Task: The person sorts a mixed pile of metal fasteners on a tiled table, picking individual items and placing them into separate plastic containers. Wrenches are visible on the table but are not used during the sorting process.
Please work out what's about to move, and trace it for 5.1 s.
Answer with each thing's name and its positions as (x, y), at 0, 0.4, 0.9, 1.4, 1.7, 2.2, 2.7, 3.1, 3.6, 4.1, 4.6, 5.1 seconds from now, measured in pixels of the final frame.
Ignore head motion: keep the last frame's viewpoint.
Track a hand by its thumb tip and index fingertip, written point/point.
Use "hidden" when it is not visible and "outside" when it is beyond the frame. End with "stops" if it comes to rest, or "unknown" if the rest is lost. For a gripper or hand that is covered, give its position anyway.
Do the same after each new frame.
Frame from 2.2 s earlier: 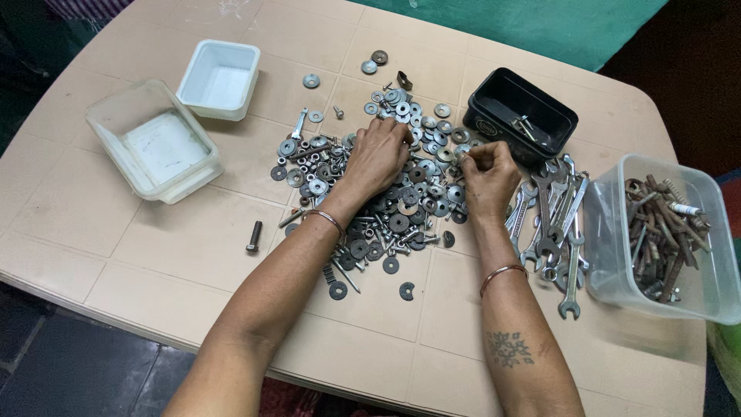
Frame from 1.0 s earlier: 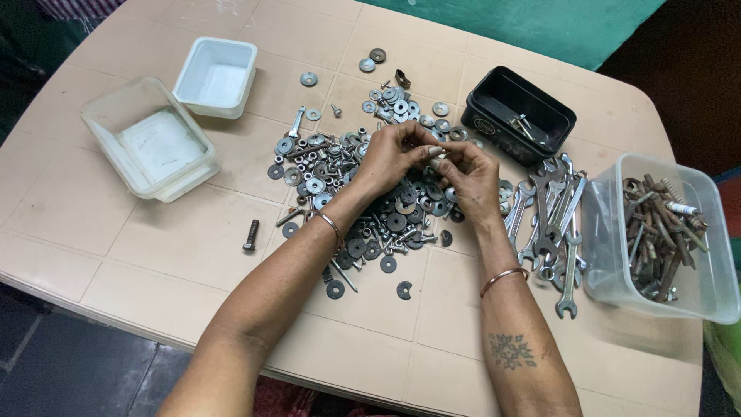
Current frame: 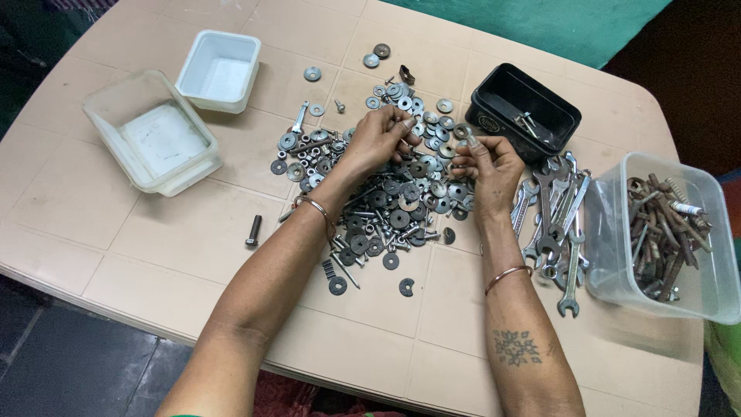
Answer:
black plastic container: (523, 111) (523, 111) (503, 107) (478, 102) (472, 108) (522, 101) (523, 111) stops
few short steel bolts: hidden hidden hidden hidden hidden (387, 133) (401, 132) (421, 143) (429, 146) (501, 130) hidden hidden
left hand: (409, 123)/(413, 120) (415, 152)/(422, 142) (413, 147)/(415, 139) (416, 107)/(407, 126) (420, 112)/(409, 127) (372, 79)/(398, 100) (365, 76)/(410, 96) (394, 86)/(432, 108) (428, 108)/(435, 109) (389, 84)/(407, 98) (416, 152)/(409, 140) (410, 131)/(406, 120)
right hand: (474, 138)/(470, 141) (523, 149)/(554, 124) (507, 158)/(517, 152) (495, 153)/(503, 144) (491, 154)/(498, 145) (515, 151)/(530, 149) (491, 130)/(507, 124) (421, 154)/(425, 146) (430, 152)/(437, 138) (500, 135)/(509, 126) (535, 118)/(543, 106) (438, 140)/(443, 125)

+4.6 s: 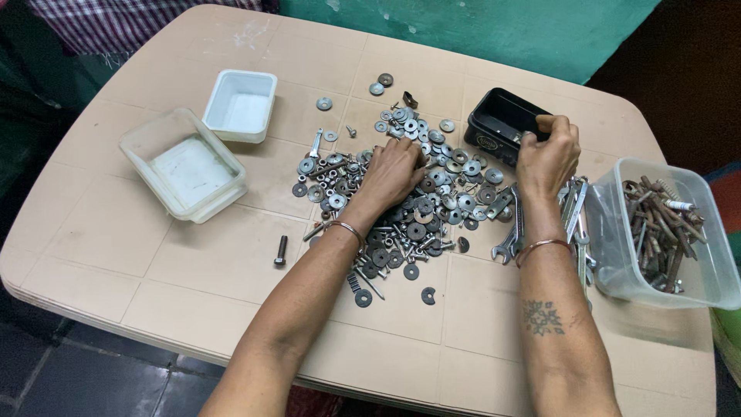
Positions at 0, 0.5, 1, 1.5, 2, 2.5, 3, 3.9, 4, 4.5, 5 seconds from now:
small silver bolt: hidden hidden hidden (437, 160) (530, 138) hidden hidden hidden hidden hidden hidden
small steel bolt: hidden hidden hidden hidden (395, 129) (410, 148) (446, 145) (514, 139) hidden hidden hidden
small steel bolt: hidden hidden hidden hidden hidden hidden hidden hidden hidden (442, 146) (506, 135)
left hand: (425, 173)/(418, 162) (419, 154)/(415, 144) (399, 130)/(395, 127) (391, 122)/(383, 121) (396, 128)/(390, 125) (407, 136)/(405, 131) (397, 146)/(397, 123) (397, 151)/(391, 145) (404, 146)/(399, 141) (408, 137)/(402, 131) (418, 155)/(400, 125)
right hand: (532, 136)/(539, 125) (445, 161)/(449, 147) (438, 169)/(444, 167) (440, 169)/(445, 170) (534, 141)/(545, 136) (427, 156)/(421, 150) (417, 173)/(408, 159) (510, 143)/(509, 134) (486, 142)/(485, 133) (449, 145)/(446, 142) (510, 138)/(509, 124)

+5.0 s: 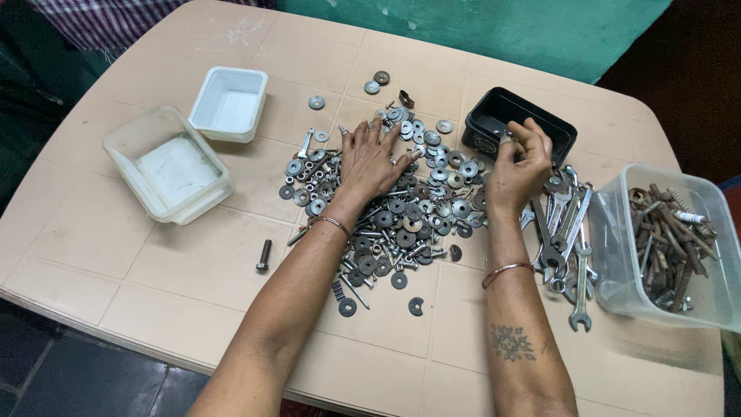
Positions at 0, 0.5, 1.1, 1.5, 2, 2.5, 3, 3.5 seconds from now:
silver hex bolt: hidden hidden hidden (417, 152) (516, 134) hidden hidden hidden
small silver screw: hidden hidden hidden hidden hidden hidden (410, 159) (531, 145)
left hand: (414, 156)/(397, 124) (389, 141)/(381, 136) (392, 128)/(393, 120) (417, 145)/(420, 136) (405, 169)/(401, 164) (411, 165)/(405, 160) (414, 159)/(404, 150) (429, 209)/(422, 185)
right hand: (511, 140)/(511, 125) (493, 142)/(489, 133) (447, 149)/(446, 138) (423, 160)/(422, 151) (512, 146)/(521, 139) (493, 139)/(496, 131) (416, 156)/(413, 152) (542, 145)/(539, 138)

